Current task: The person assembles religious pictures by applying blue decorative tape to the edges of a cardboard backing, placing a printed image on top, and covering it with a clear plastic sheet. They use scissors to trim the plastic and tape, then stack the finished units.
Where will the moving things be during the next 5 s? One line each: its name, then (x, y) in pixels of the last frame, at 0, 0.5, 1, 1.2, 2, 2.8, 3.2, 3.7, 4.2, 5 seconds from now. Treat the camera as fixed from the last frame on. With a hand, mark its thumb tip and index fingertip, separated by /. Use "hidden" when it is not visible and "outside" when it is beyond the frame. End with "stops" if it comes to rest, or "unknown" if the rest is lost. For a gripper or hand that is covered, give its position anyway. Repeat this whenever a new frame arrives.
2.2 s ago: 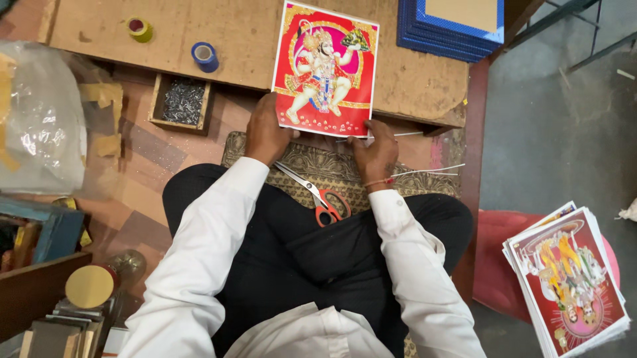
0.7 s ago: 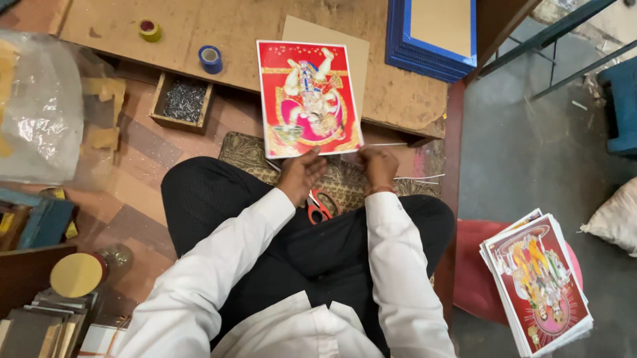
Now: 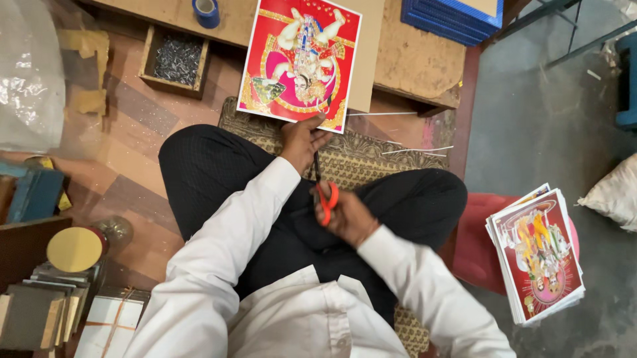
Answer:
red Hanuman picture print: (302, 60) (301, 66) (301, 70) (301, 71) (304, 69) (321, 78) (322, 79) (326, 81) (328, 81) (331, 85)
orange-handled scissors: (320, 185) (339, 168) (338, 169) (338, 168) (338, 169) (349, 166) (350, 168) (356, 167) (357, 166) (362, 162)
left hand: (324, 113)/(323, 112) (331, 121)/(330, 117) (331, 122)/(329, 119) (331, 122)/(330, 119) (333, 123)/(331, 119) (344, 136)/(342, 133) (345, 136)/(344, 134) (348, 143)/(346, 144) stops
right hand: (328, 182)/(316, 192) (347, 177)/(329, 179) (338, 176)/(328, 184) (337, 176)/(327, 182) (332, 180)/(327, 179) (347, 168)/(339, 170) (345, 168)/(340, 175) (361, 155)/(350, 162) (362, 153)/(351, 162) (368, 147)/(355, 153)

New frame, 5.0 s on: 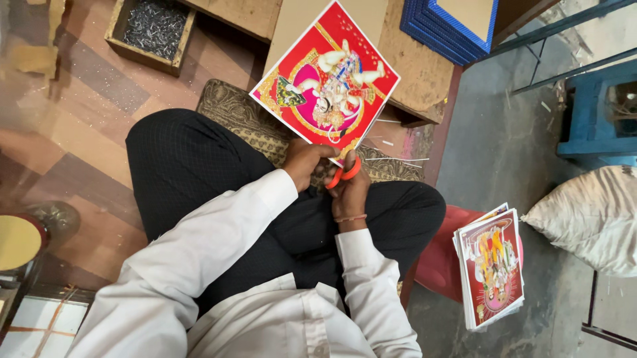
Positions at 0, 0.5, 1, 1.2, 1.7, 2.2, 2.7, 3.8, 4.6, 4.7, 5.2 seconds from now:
red Hanuman picture print: (324, 84) (325, 82) (328, 87) (328, 87) (329, 87) (329, 87) (329, 90) (317, 70) (316, 31) (321, 33) (327, 33)
orange-handled scissors: (347, 167) (353, 160) (365, 150) (365, 150) (369, 144) (369, 142) (374, 137) (381, 142) (387, 142) stops
left hand: (335, 148)/(333, 150) (338, 149)/(336, 148) (340, 152)/(337, 148) (341, 152)/(337, 148) (341, 152)/(336, 148) (341, 151)/(336, 148) (339, 154)/(334, 150) (294, 104)/(285, 95) (275, 95)/(279, 50) (273, 88)/(287, 53) (269, 75)/(289, 57)
right hand: (355, 153)/(340, 157) (361, 143)/(348, 148) (372, 136)/(357, 140) (372, 135)/(358, 140) (375, 129)/(361, 136) (374, 127)/(362, 134) (379, 122)/(369, 130) (381, 123)/(378, 136) (340, 119)/(358, 100) (338, 119)/(350, 102) (342, 117)/(350, 110)

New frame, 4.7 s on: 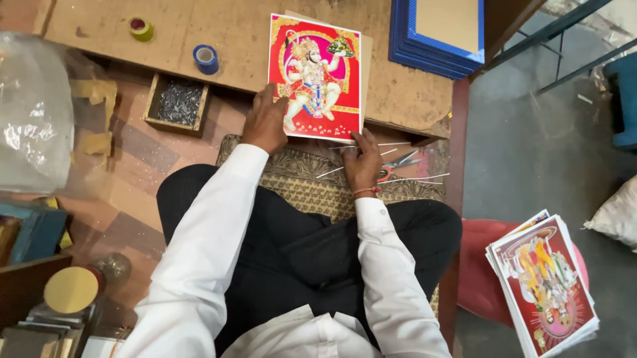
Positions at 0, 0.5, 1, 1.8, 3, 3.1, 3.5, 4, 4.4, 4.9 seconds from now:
right hand: (345, 149)/(354, 132) (349, 147)/(355, 140) (346, 148)/(355, 139) (349, 148)/(357, 139) (345, 137)/(359, 121) (343, 149)/(357, 131) (347, 147)/(356, 137) stops

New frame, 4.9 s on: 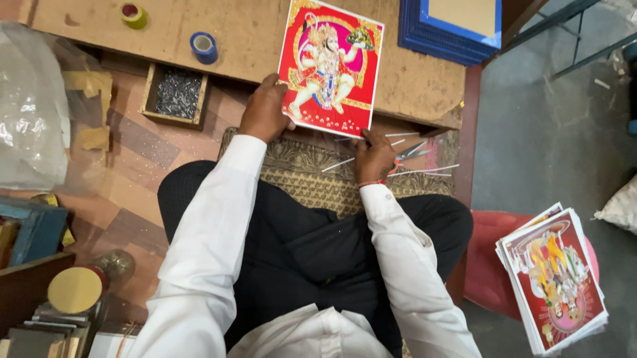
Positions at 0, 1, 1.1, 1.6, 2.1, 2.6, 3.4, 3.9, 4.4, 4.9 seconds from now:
left hand: (290, 127)/(288, 91) (279, 99)/(278, 87) (278, 99)/(276, 87) (271, 102)/(271, 91) (269, 84)/(267, 77) (320, 32)/(326, 9) (322, 14)/outside (271, 182)/(267, 173) (141, 142)/(99, 120) (66, 121)/(24, 121)
right hand: (358, 140)/(365, 129) (363, 138)/(374, 126) (363, 136)/(373, 125) (361, 133)/(373, 119) (352, 135)/(368, 116) (327, 134)/(323, 124) (321, 134)/(324, 122) (297, 187)/(298, 174) (299, 190)/(298, 183) (302, 187)/(303, 185)

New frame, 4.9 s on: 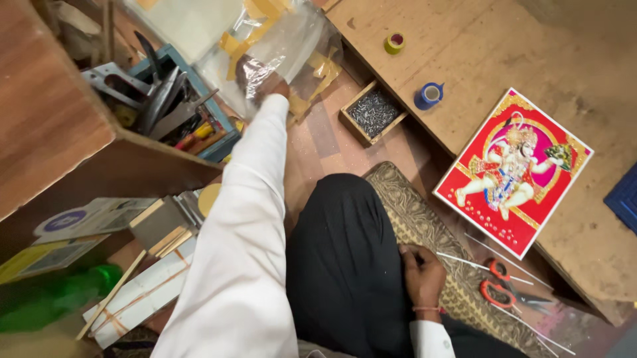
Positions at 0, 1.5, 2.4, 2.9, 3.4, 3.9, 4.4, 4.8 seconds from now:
orange-handled scissors: (512, 292) (512, 292) (512, 292) (512, 292) (523, 290) (522, 288) (436, 291) (384, 309)
clear plastic sheet: hidden (260, 76) (429, 311) (417, 243) (403, 174) (387, 151) (387, 145) (360, 182)
left hand: (282, 78)/(260, 62) (290, 105)/(290, 97) (353, 332)/(357, 314) (373, 302)/(389, 286) (393, 228)/(405, 203) (399, 210)/(409, 182) (383, 197)/(391, 173) (389, 216)/(398, 183)
right hand: (405, 249)/(405, 247) (400, 244)/(401, 243) (483, 328)/(493, 292) (473, 300)/(462, 267) (495, 255)/(498, 261) (518, 261)/(512, 269) (453, 299)/(447, 292) (396, 357)/(391, 321)

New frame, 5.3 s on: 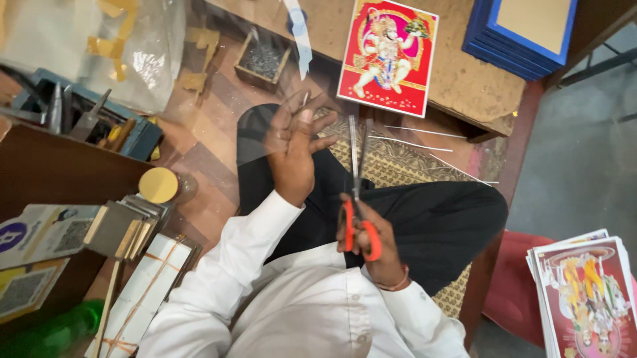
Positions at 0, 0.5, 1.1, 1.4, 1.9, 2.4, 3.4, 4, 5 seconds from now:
orange-handled scissors: (356, 194) (350, 191) (354, 188) (355, 187) (355, 187) (354, 187) (357, 177) (366, 166) (374, 165)
clear plastic sheet: (279, 89) (297, 90) (299, 92) (299, 89) (300, 84) (302, 80) (308, 72) (317, 66) (335, 61)
left hand: (306, 113)/(306, 91) (310, 123)/(315, 104) (313, 124)/(321, 107) (314, 124)/(320, 106) (316, 123)/(322, 105) (318, 121)/(324, 103) (325, 125)/(331, 110) (332, 129)/(338, 115) (341, 134)/(349, 121)
right hand: (363, 231)/(347, 197) (344, 228)/(348, 192) (349, 225)/(350, 190) (351, 223)/(351, 189) (347, 222)/(352, 190) (344, 220)/(351, 190) (346, 205)/(354, 179) (353, 197)/(360, 169) (360, 190)/(369, 165)

